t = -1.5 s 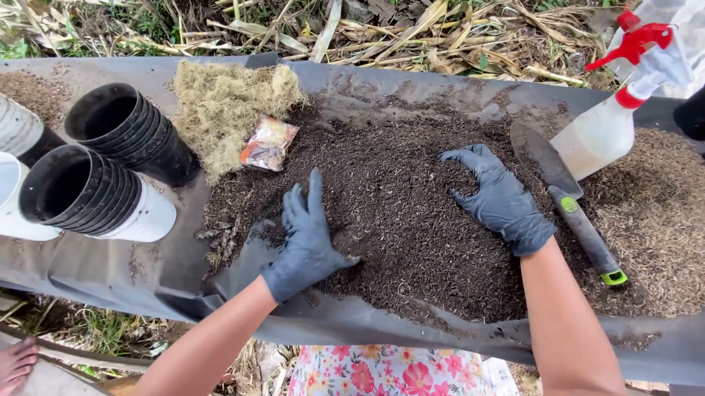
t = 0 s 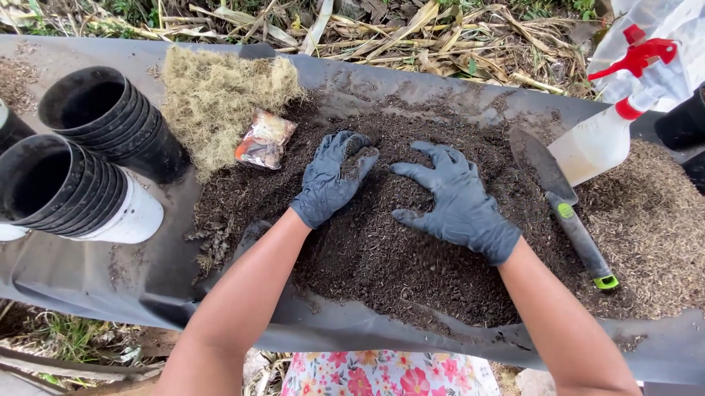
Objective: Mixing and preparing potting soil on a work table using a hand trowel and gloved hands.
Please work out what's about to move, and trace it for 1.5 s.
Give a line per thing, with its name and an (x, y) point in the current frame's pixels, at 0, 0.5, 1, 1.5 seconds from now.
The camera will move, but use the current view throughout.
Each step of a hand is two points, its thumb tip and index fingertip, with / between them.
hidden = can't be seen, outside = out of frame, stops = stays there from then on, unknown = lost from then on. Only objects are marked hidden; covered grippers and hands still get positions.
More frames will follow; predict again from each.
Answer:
pile of dark potting soil: (394, 220) (394, 217) (411, 213) (399, 220)
left hand: (373, 160)/(365, 139) (372, 150)/(368, 137) (359, 142)/(370, 134) (367, 150)/(376, 142)
right hand: (395, 212)/(391, 166) (435, 186)/(422, 169) (331, 285)/(313, 266) (392, 205)/(390, 198)

